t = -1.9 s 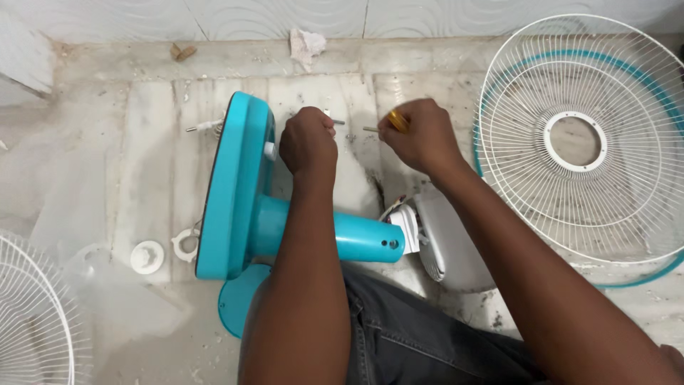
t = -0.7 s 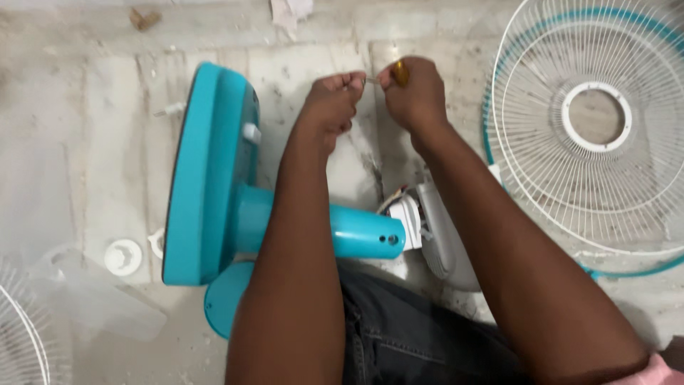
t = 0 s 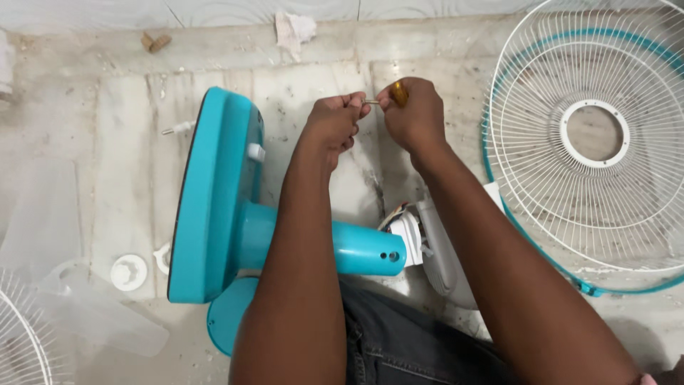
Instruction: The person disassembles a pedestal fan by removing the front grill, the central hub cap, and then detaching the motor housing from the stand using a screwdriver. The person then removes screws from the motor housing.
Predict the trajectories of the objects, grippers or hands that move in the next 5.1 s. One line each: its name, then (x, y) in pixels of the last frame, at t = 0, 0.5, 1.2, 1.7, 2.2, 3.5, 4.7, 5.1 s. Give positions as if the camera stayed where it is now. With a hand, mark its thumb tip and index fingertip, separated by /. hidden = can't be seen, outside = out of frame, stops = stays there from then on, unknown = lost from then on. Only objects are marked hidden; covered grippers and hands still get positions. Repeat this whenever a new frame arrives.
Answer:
yellow-handled screwdriver: (399, 93) (397, 94) (398, 95) (398, 95) (397, 95) (397, 97) (421, 81) (461, 181)
metal bolt: (371, 103) (371, 103) (372, 104) (374, 104) (373, 104) (377, 107) hidden (385, 153)
left hand: (361, 101)/(367, 103) (361, 99)/(368, 106) (367, 111)/(368, 97) (365, 102)/(369, 93) (349, 85)/(359, 88) (370, 111)/(370, 102) (376, 125)/(371, 115) (389, 196)/(376, 197)
right hand: (387, 102)/(384, 102) (384, 101)/(384, 103) (385, 101)/(387, 104) (387, 103)/(387, 105) (387, 104)/(387, 105) (385, 106)/(388, 102) (415, 56)/(436, 76) (446, 172)/(446, 168)

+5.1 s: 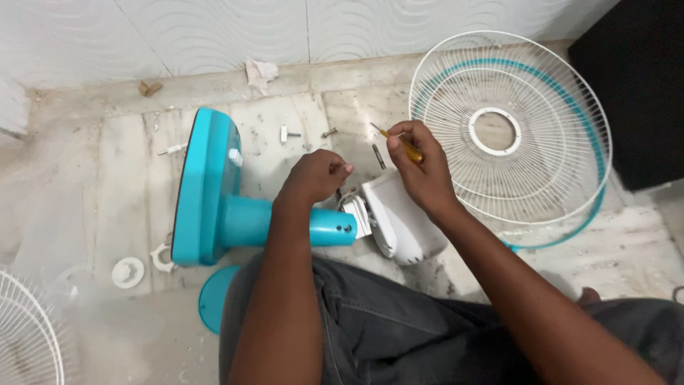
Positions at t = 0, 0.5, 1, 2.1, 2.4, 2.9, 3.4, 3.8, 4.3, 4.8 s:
teal fan base with stand: (224, 203) (224, 179) (216, 182) (203, 176) (177, 168) (182, 170) (192, 172) stops
white fan motor housing: (400, 219) (400, 219) (409, 199) (413, 198) (414, 199) (415, 201) (417, 198) (413, 198) (428, 179) (421, 177)
yellow-handled screwdriver: (404, 147) (474, 189) (449, 186) (456, 186) (455, 186) (457, 183) (456, 185) (455, 189) (482, 182) (476, 166)
left hand: (354, 171)/(344, 174) (362, 222)/(349, 170) (353, 230)/(351, 177) (331, 223)/(334, 189) (308, 220)/(310, 195) (314, 202)/(316, 171) (401, 186)/(373, 187) (400, 187)/(372, 181) (406, 208)/(398, 123) (406, 225)/(411, 129)
right hand: (391, 138)/(392, 137) (446, 193)/(446, 174) (395, 237)/(438, 168) (404, 233)/(445, 165) (405, 232)/(447, 166) (406, 232)/(444, 167) (405, 234)/(445, 168) (403, 228)/(441, 170) (416, 215)/(465, 161) (423, 213)/(455, 163)

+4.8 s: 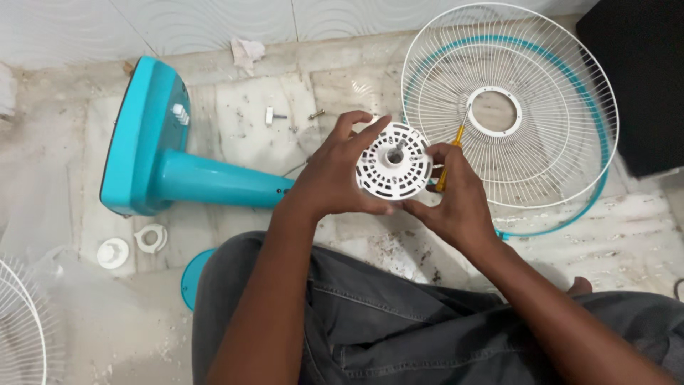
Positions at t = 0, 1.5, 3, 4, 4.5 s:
white fan motor housing: (393, 163) (399, 175) stops
left hand: (383, 215)/(385, 117) (389, 226)/(403, 160) (391, 222)/(402, 162) stops
right hand: (402, 203)/(432, 152) (434, 159)/(446, 149) (421, 152)/(432, 142) (431, 154)/(448, 112) (435, 150)/(439, 123)

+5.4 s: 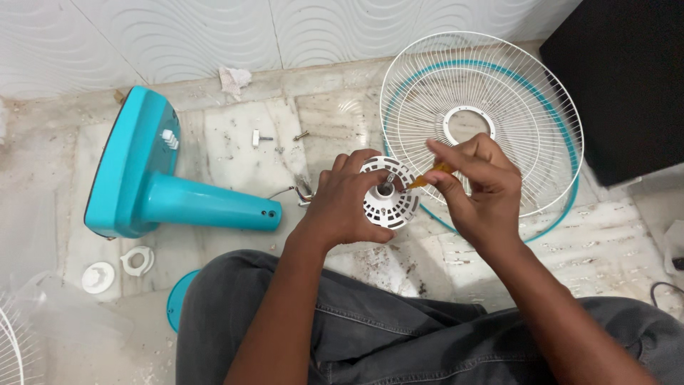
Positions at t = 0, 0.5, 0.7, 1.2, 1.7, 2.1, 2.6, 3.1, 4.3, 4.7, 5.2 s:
white fan motor housing: (388, 194) (389, 192) (388, 191) (388, 192) (389, 191) (385, 188) (380, 185) (380, 194) (380, 210) (377, 202) (376, 202)
yellow-handled screwdriver: (433, 174) (426, 172) (429, 168) (426, 173) (423, 176) (426, 170) (415, 157) (396, 172) (415, 184) (408, 180) (407, 184)
left hand: (385, 239)/(390, 183) (385, 237)/(392, 187) (387, 238)/(391, 184) (386, 237)/(392, 185) (387, 237)/(391, 183) (387, 231)/(387, 180) (387, 224)/(383, 176) (393, 236)/(385, 187) (382, 249)/(381, 196) stops
right hand: (423, 176)/(429, 142) (433, 167)/(431, 149) (427, 174)/(431, 148) (432, 168)/(430, 149) (424, 173)/(428, 148) (434, 166)/(439, 145) (421, 144)/(424, 135) (396, 169)/(393, 157) (405, 183)/(414, 163) (412, 176)/(413, 165) (415, 187)/(404, 171)

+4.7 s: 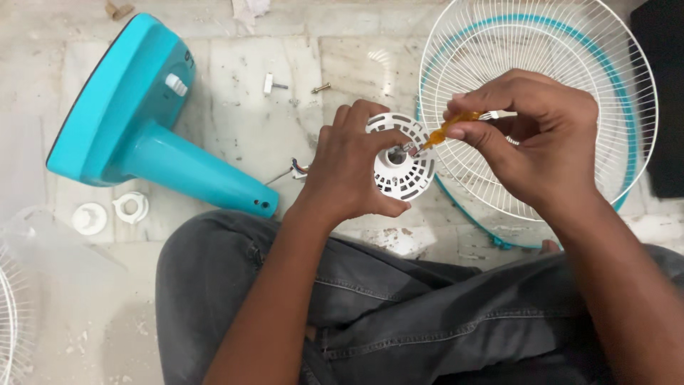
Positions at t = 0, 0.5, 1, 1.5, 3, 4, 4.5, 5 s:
left hand: (397, 209)/(404, 149) (398, 210)/(402, 148) (401, 211)/(405, 146) (403, 213)/(404, 144) (403, 212)/(404, 140) (405, 214)/(405, 142) (413, 217)/(406, 143) (422, 206)/(405, 144)
right hand: (452, 124)/(457, 109) (454, 138)/(443, 115) (461, 122)/(461, 96) (467, 117)/(461, 99) (452, 124)/(455, 104) (444, 133)/(448, 105) (451, 129)/(456, 95) (457, 126)/(454, 94)

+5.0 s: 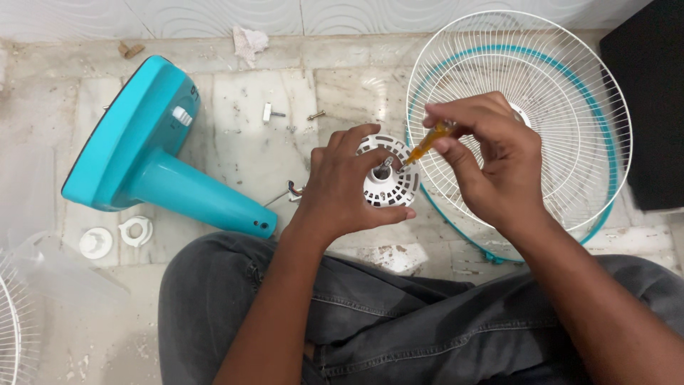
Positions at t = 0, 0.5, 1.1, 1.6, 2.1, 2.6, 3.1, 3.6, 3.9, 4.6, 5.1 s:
white fan motor housing: (386, 174) (385, 175) (386, 174) (386, 173) (386, 179) (387, 178) (384, 179) (388, 173) (386, 176) (349, 164) (349, 167)
yellow-handled screwdriver: (426, 143) (423, 143) (423, 144) (442, 124) (439, 132) (452, 133) (433, 148) hidden hidden hidden hidden
wire fan grill with teal rim: (501, 127) (501, 127) (501, 127) (501, 127) (501, 127) (501, 127) (501, 127) (501, 127) (508, 127) (515, 122) (511, 126)
left hand: (407, 218)/(391, 160) (396, 193)/(391, 169) (393, 179)/(391, 164) (396, 174)/(394, 167) (396, 182)/(393, 175) (398, 176)/(393, 169) (398, 175)/(388, 134) (402, 223)/(394, 135) (371, 218)/(381, 130) (338, 210)/(340, 125) (341, 213)/(342, 144)
right hand: (432, 143)/(428, 115) (432, 140)/(421, 113) (423, 152)/(417, 121) (454, 119)/(448, 91) (448, 124)/(439, 94) (459, 115)/(448, 95) (398, 158)/(404, 146) (412, 175)/(419, 137) (412, 188)/(429, 145) (405, 158)/(430, 110) (365, 167)/(373, 158)

